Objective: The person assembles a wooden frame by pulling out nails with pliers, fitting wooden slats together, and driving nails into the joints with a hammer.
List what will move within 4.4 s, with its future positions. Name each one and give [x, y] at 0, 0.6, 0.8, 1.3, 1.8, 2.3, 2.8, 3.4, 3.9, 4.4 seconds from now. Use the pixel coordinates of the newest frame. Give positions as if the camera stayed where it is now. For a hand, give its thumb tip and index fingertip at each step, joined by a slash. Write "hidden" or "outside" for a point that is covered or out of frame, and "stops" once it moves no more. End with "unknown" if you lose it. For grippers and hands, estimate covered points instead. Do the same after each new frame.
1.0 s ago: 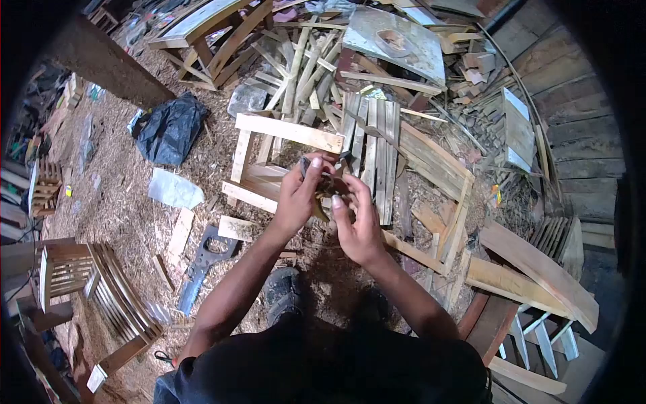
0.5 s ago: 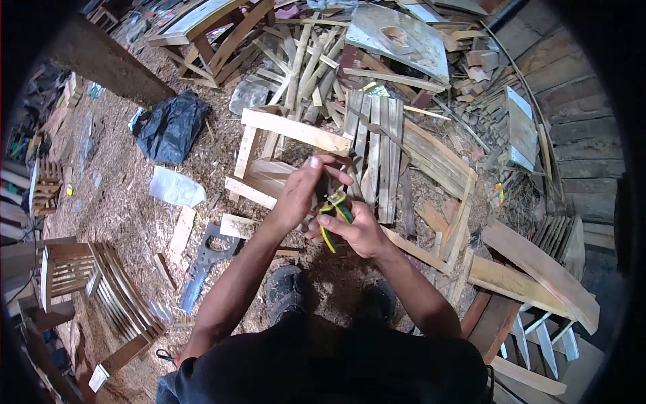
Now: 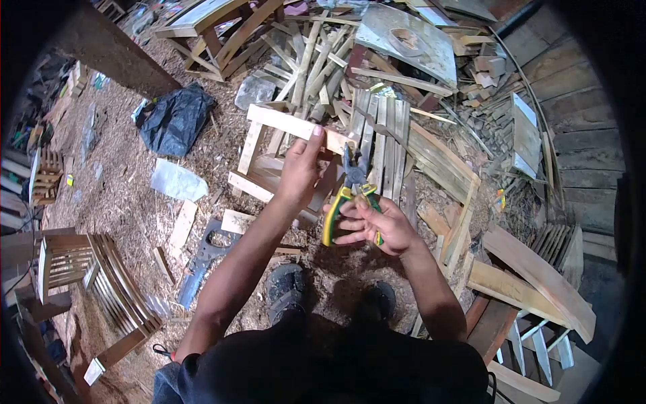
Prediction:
light wooden slat frame: [286, 157] [284, 159] [284, 160] [286, 161] [286, 160] [288, 161] [286, 164] [285, 156] [297, 157] [306, 160]
green and yellow pliers: [354, 190] [352, 193] [355, 193] [354, 195] [356, 199] [355, 198] [353, 202] [339, 234] [405, 209] [429, 218]
left hand: [317, 128]/[331, 138] [319, 137]/[331, 150] [321, 137]/[332, 152] [320, 142]/[332, 154] [320, 141]/[330, 152] [326, 144]/[336, 161] [306, 114]/[336, 130] [318, 111]/[320, 134] [354, 163]/[359, 175] [368, 179]/[360, 187]
right hand: [363, 202]/[340, 200] [359, 205]/[349, 217] [365, 202]/[356, 214] [361, 207]/[345, 216] [363, 212]/[347, 210] [359, 211]/[348, 217] [352, 216]/[345, 226] [348, 240]/[348, 219] [403, 214]/[396, 211] [391, 193]/[391, 182]

